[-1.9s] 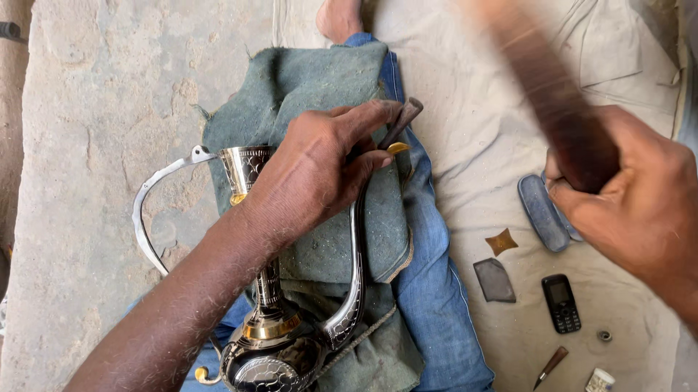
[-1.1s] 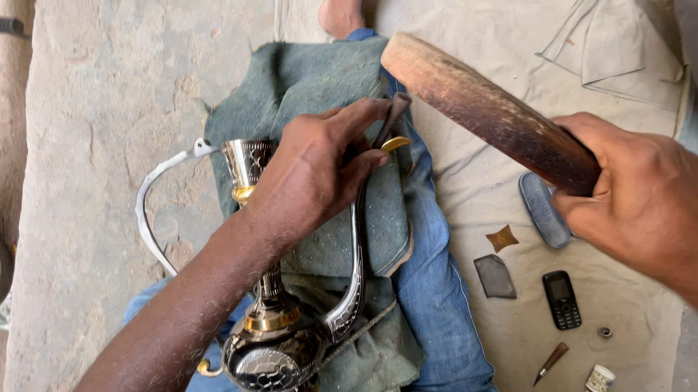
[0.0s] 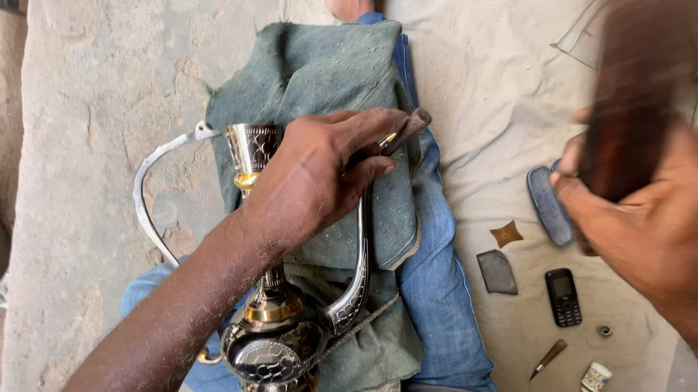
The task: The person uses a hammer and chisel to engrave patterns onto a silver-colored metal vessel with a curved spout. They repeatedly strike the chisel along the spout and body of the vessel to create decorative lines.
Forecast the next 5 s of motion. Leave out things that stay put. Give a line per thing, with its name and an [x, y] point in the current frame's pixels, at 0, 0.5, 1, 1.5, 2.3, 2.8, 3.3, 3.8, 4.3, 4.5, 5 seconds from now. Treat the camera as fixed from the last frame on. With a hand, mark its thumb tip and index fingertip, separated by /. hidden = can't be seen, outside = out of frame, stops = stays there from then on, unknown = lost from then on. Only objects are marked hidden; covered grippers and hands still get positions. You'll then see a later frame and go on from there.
wooden mallet stick: [633, 98] [540, 107] [496, 120] [561, 100] [482, 120] [583, 113] [503, 151] [500, 142] [644, 110] [568, 152] [641, 127]
steel chisel: [401, 136] [392, 140] [393, 144] [380, 149] [382, 156] [381, 162] [389, 174] [382, 191] [375, 203] [365, 204] [379, 213]
left hand: [392, 165]/[408, 117] [387, 172]/[391, 122] [388, 174]/[398, 128] [386, 179]/[386, 125] [384, 189]/[384, 139] [383, 196]/[385, 150] [391, 202]/[391, 159] [385, 214]/[381, 173] [375, 230]/[380, 188] [371, 234]/[370, 194] [379, 241]/[382, 196]
right hand: [552, 186]/[562, 140] [574, 178]/[562, 141] [558, 189]/[562, 147] [557, 176]/[548, 129] [556, 190]/[553, 144] [543, 197]/[550, 154] [557, 208]/[553, 162] [560, 197]/[560, 162] [567, 227]/[569, 180] [572, 238]/[571, 200] [606, 250]/[618, 204]

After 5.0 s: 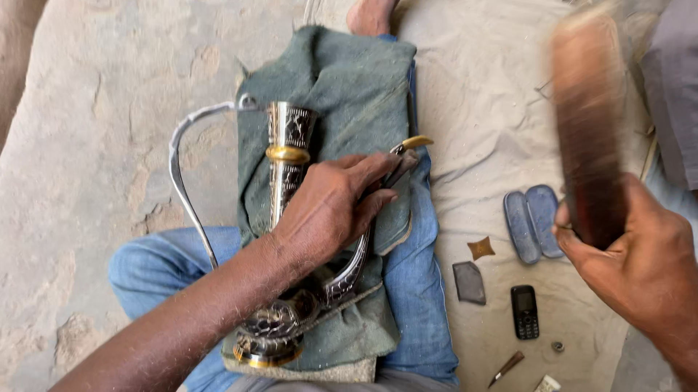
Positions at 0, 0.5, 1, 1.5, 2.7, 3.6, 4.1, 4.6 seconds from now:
wooden mallet stick: [589, 142] [500, 192] [542, 176] [510, 202] [530, 224] [541, 248] [518, 253] [590, 241]
steel chisel: [395, 176] [391, 192] [400, 192] [401, 201] [403, 205] [410, 221] [402, 220] [399, 224]
left hand: [391, 199]/[399, 163] [390, 211]/[394, 181] [398, 213]/[403, 181] [394, 218]/[397, 194] [394, 223]/[414, 189] [399, 237]/[418, 204] [394, 238]/[414, 207] [393, 245]/[410, 213]
right hand: [558, 233]/[569, 198] [547, 233]/[548, 202] [546, 238]/[555, 217] [564, 238]/[563, 211] [505, 281]/[520, 258] [514, 293]/[534, 274] [515, 294]/[535, 282] [520, 300]/[535, 289]

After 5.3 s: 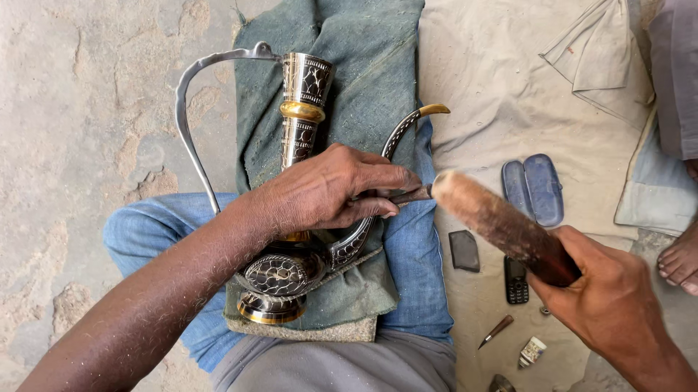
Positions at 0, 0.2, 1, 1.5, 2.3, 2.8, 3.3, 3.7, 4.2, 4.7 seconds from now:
wooden mallet stick: [510, 231] [515, 233] [521, 244] [534, 240] [502, 247] [596, 243] [494, 257] [523, 257] [501, 263] [553, 263]
steel chisel: [406, 197] [406, 198] [406, 203] [405, 210] [406, 214] [405, 219] [400, 224] [398, 227] stops
left hand: [400, 217]/[419, 185] [400, 218]/[418, 187] [397, 224]/[415, 192] [396, 229]/[418, 200] [396, 233]/[414, 207] [395, 239]/[415, 212] [391, 243]/[412, 216] [387, 246]/[407, 220] [384, 246]/[404, 220] [379, 248]/[399, 222]
right hand: [522, 266]/[542, 252] [521, 270]/[544, 255] [517, 279]/[535, 254] [515, 279]/[534, 258] [513, 284]/[528, 266] [514, 281]/[529, 267] [509, 287]/[526, 267] [510, 287]/[527, 268] [499, 291]/[515, 278] [492, 297]/[505, 280]

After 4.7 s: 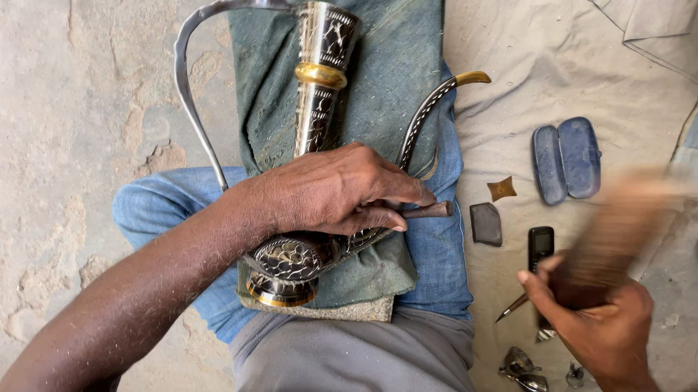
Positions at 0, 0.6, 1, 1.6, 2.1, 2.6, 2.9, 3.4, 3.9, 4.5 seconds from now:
wooden mallet stick: [605, 248] [512, 260] [504, 263] [522, 267] [494, 268] [497, 263] [592, 304] [534, 260] [595, 227] [536, 246]
steel chisel: [420, 211] [413, 222] [407, 228] [408, 231] [404, 233] [404, 232] [408, 231] [386, 170] [416, 209] [433, 177]
left hand: [403, 235]/[427, 205] [397, 241]/[425, 213] [393, 245]/[424, 219] [387, 246]/[418, 222] [386, 248]/[416, 224] [384, 249]/[415, 229] [391, 250]/[419, 227] [384, 216]/[388, 189] [398, 239]/[425, 197] [435, 219]/[448, 155]
right hand: [528, 283]/[544, 266] [515, 289]/[534, 279] [505, 289]/[522, 275] [498, 295]/[515, 281] [488, 295]/[505, 280] [491, 293]/[505, 283] [539, 284]/[554, 282] [496, 278]/[504, 263] [511, 269]/[537, 252] [495, 278]/[506, 254]

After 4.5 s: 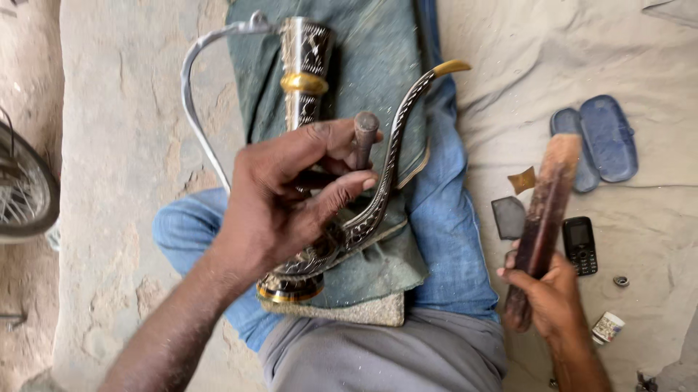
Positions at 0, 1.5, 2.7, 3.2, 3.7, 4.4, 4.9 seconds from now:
wooden mallet stick: [542, 229] [661, 212] [430, 213] [407, 224] [405, 229] [402, 235] [427, 228]
steel chisel: [363, 147] [466, 142] hidden hidden hidden [125, 275] [102, 273]
engraved silver ewer with curved spout: [301, 183] [298, 178] [284, 186] stops
left hand: [372, 186]/[373, 125] [459, 175]/[468, 127] unknown
right hand: [502, 266]/[512, 240] [606, 188]/[635, 136] [374, 239]/[394, 211] [358, 243]/[380, 223] unknown

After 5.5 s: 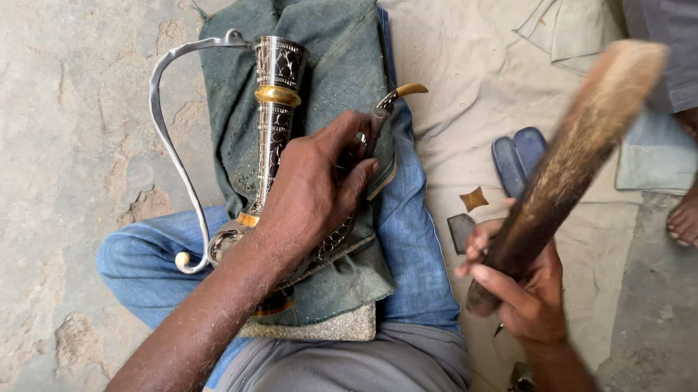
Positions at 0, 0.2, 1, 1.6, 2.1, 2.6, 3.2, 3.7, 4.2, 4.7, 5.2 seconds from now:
wooden mallet stick: [565, 174] [615, 148] [542, 126] [513, 133] [610, 128] [513, 169] [507, 172] [556, 139] [521, 171] [627, 175] [500, 200]
steel chisel: [371, 136] [403, 145] [429, 138] [430, 143] [427, 152] [429, 162] [426, 169] [442, 165] [428, 177] [428, 182] [427, 192]
left hand: [375, 163]/[377, 122] [396, 169]/[404, 129] [422, 170]/[432, 127] [426, 175]/[436, 130] [422, 179]/[434, 138] [423, 186]/[435, 144] [422, 191]/[434, 150] [433, 198]/[446, 156] [417, 202]/[429, 164] [417, 206]/[430, 169] [419, 209]/[431, 172]
right hand: [471, 270]/[497, 223] [522, 244]/[540, 223] [564, 197]/[575, 167] [564, 194]/[567, 162] [563, 193]/[574, 159] [559, 208]/[564, 180] [556, 215]/[558, 188] [580, 221]/[581, 191] [546, 213]/[548, 190] [552, 217]/[563, 196] [541, 239]/[546, 205]

